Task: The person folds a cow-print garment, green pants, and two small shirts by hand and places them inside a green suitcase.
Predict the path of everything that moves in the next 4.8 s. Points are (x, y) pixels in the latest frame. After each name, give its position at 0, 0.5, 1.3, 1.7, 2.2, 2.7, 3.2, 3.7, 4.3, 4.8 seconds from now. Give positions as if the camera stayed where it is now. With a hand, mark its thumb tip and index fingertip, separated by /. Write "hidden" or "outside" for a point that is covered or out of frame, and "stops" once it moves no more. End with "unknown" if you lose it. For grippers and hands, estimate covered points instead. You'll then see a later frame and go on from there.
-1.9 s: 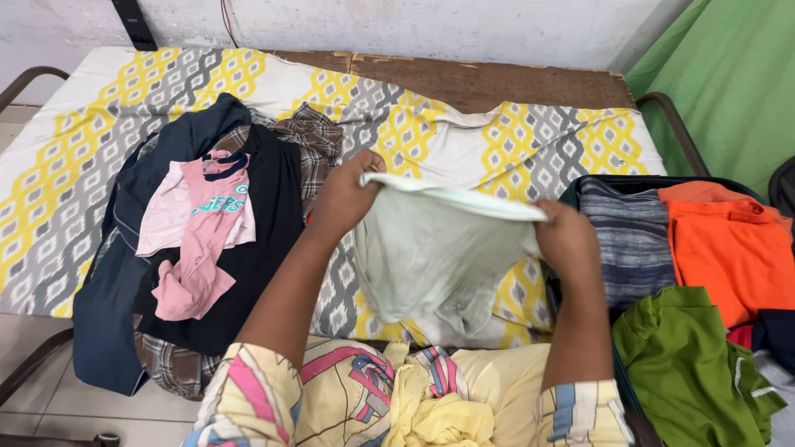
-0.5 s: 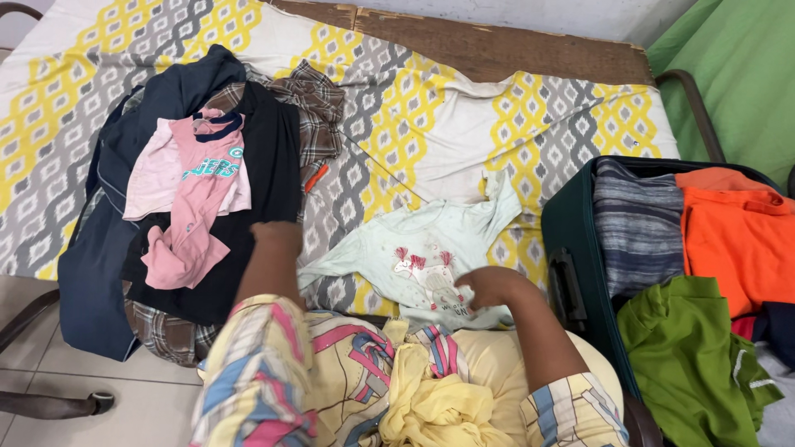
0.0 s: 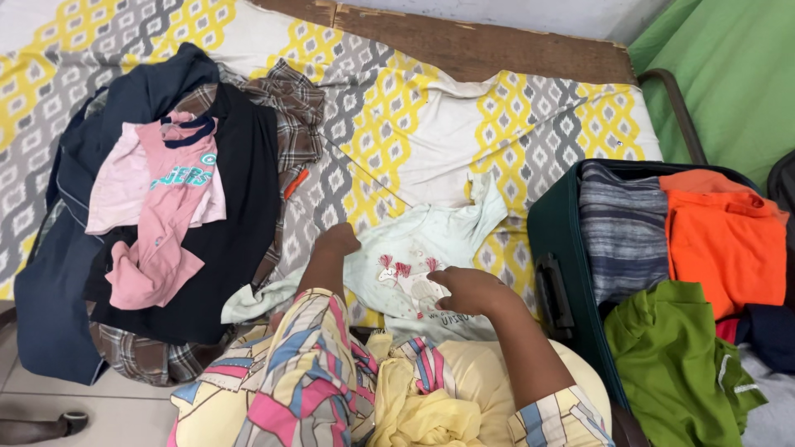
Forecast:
pale mint long-sleeved baby shirt: (420, 266) (430, 275) (364, 299) (384, 257) (381, 255) (400, 264) (414, 294) (411, 295) (356, 230) (339, 231)
left hand: (358, 249)/(348, 236) (420, 234)/(428, 222) (355, 263)/(371, 254) (347, 195)/(350, 186) (341, 193)/(336, 174) (390, 205)/(374, 181) (426, 257)/(430, 240) (419, 260)/(425, 234) (337, 173)/(337, 164) (293, 157)/(300, 143)
right hand: (441, 307)/(430, 276) (476, 242)/(464, 208) (432, 302)/(415, 297) (477, 222)/(467, 210) (463, 252)/(466, 243) (452, 221)/(468, 237) (443, 242)/(444, 233) (438, 257)/(436, 240) (421, 261)/(425, 221) (376, 314)/(388, 285)

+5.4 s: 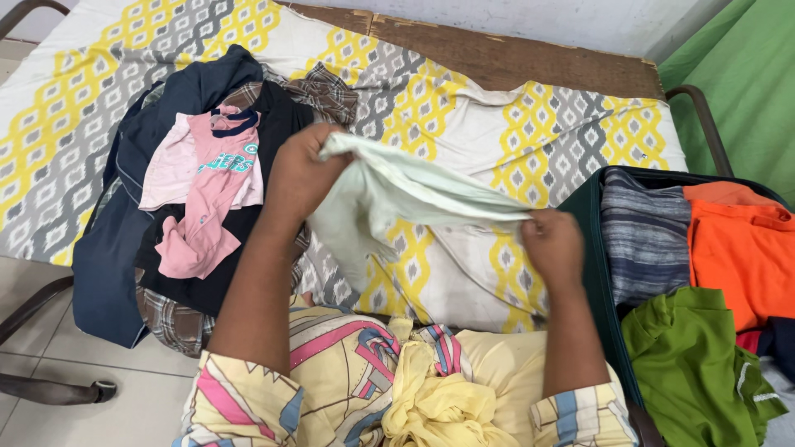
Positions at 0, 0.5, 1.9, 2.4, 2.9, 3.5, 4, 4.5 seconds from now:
pale mint long-sleeved baby shirt: (385, 192) (424, 215) (408, 245) (409, 247) (412, 246) (399, 246) (391, 244) (398, 250)
left hand: (356, 155)/(356, 147) (395, 181)/(390, 174) (406, 341)/(411, 335) (405, 343)/(410, 337) (417, 341)/(420, 334) (413, 343)/(412, 336) (418, 337)/(417, 333) (413, 255)/(415, 252)
right hand: (528, 223)/(528, 214) (596, 196)/(588, 190) (455, 213)/(456, 186) (442, 261)/(458, 259) (435, 244)/(440, 243) (397, 252)/(409, 226) (394, 276)/(389, 260) (437, 229)/(428, 222)

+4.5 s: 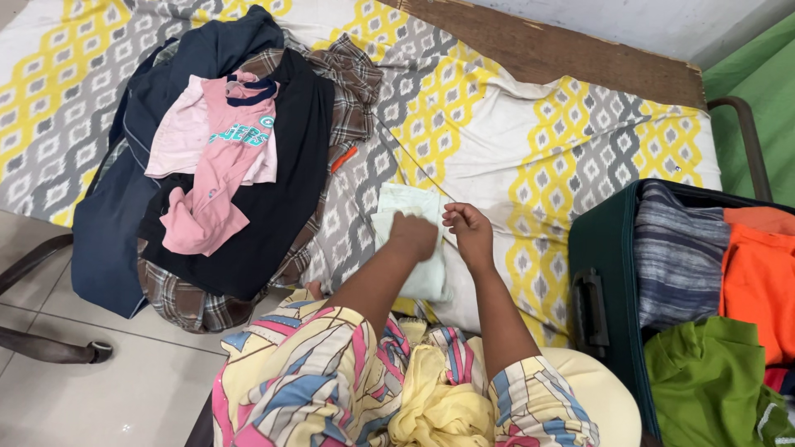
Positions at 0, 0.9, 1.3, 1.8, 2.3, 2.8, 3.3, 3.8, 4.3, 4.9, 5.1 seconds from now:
pale mint long-sleeved baby shirt: (410, 236) (420, 254) (428, 234) (428, 224) (428, 225) (414, 258) (430, 234) (540, 252) outside (715, 401) (712, 396)
left hand: (426, 243)/(427, 239) (397, 228)/(394, 228) (399, 228)/(396, 229) (410, 240)/(398, 220) (430, 240)/(413, 231) (397, 261)/(373, 234) (399, 227)/(373, 180) (459, 143)/(409, 94) (447, 182)/(416, 135) (408, 206)/(397, 174) (412, 212)/(404, 175)
right hand: (454, 218)/(445, 210) (430, 303)/(405, 289) (452, 231)/(455, 198) (431, 239)/(456, 221) (439, 240)/(441, 235) (435, 291)/(442, 281) (395, 287)/(399, 244) (536, 227)/(509, 224) outside outside/(676, 415) (675, 409)/(688, 358)

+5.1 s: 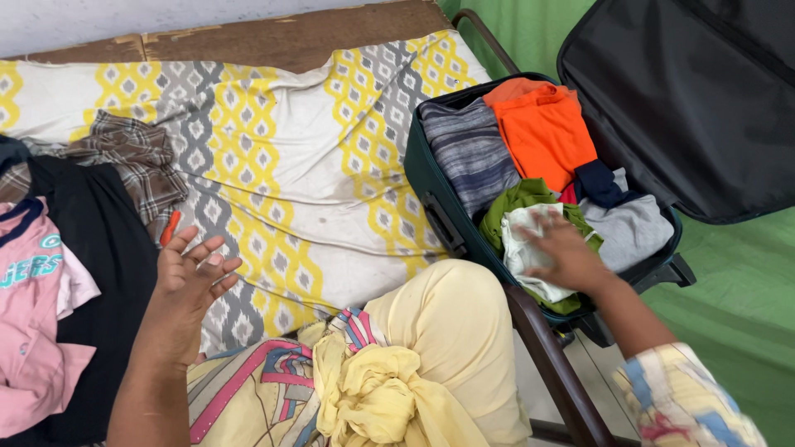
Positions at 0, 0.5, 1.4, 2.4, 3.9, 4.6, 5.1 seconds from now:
pale mint long-sleeved baby shirt: (534, 248) (525, 242) (505, 264) stops
pink shirt with navy collar and teal lettering: (27, 304) (27, 304) (14, 307) (97, 274) (342, 222) (323, 238) (308, 237)
left hand: (215, 260)/(195, 230) (202, 267)/(173, 236) (70, 365)/outside (127, 267)/(128, 260) (287, 246)/(285, 235) (261, 199)/(273, 204) (202, 200)/(210, 188)
right hand: (530, 271)/(517, 230) (506, 276)/(497, 245) (322, 255)/(316, 242) (301, 278)/(293, 254) (363, 195)/(328, 191) (341, 187)/(319, 193) (363, 178)/(347, 184)

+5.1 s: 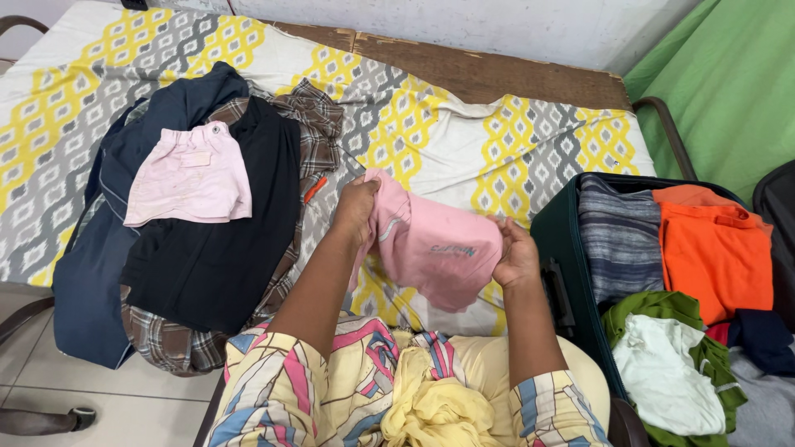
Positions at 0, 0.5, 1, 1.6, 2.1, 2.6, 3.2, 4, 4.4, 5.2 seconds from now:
pink shirt with navy collar and teal lettering: (435, 246) (465, 217) (466, 220) (448, 229) (437, 248) (435, 260) (437, 260) (447, 262) (453, 263) (426, 258)
left hand: (377, 178)/(385, 171) (404, 184)/(420, 190) (377, 169)/(381, 161) (442, 230)/(446, 218) (441, 220)/(446, 211) (451, 232)/(454, 224) (444, 228)/(436, 229) (456, 252)/(478, 227) (465, 265)/(477, 228) (423, 221)/(415, 221)
right hand: (513, 215)/(494, 215) (558, 213)/(518, 194) (580, 222)/(561, 202) (455, 241)/(475, 207) (429, 264)/(443, 220) (450, 243)/(467, 211) (469, 231)/(463, 222) (483, 231)/(479, 225) (493, 224)/(483, 224) (455, 235)/(460, 240)

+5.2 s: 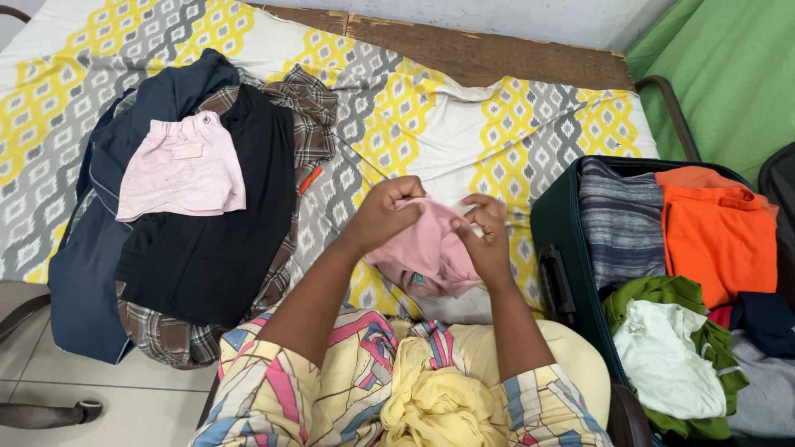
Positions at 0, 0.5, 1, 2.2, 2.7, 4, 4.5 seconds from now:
pink shirt with navy collar and teal lettering: (425, 248) (399, 273) (413, 227) (502, 326) (407, 209) (422, 254) (426, 244)
left hand: (421, 211)/(413, 211) (370, 228)/(368, 233) (324, 180)/(321, 182) (250, 233)/(224, 232) (312, 124)/(321, 122) (378, 270)/(383, 268) (408, 326)/(425, 287)
right hand: (453, 225)/(459, 230) (404, 274)/(404, 247) (554, 208)/(553, 201) (650, 297)/(681, 285) (514, 191)/(516, 178) (452, 344)/(458, 331) (460, 337)/(458, 323)

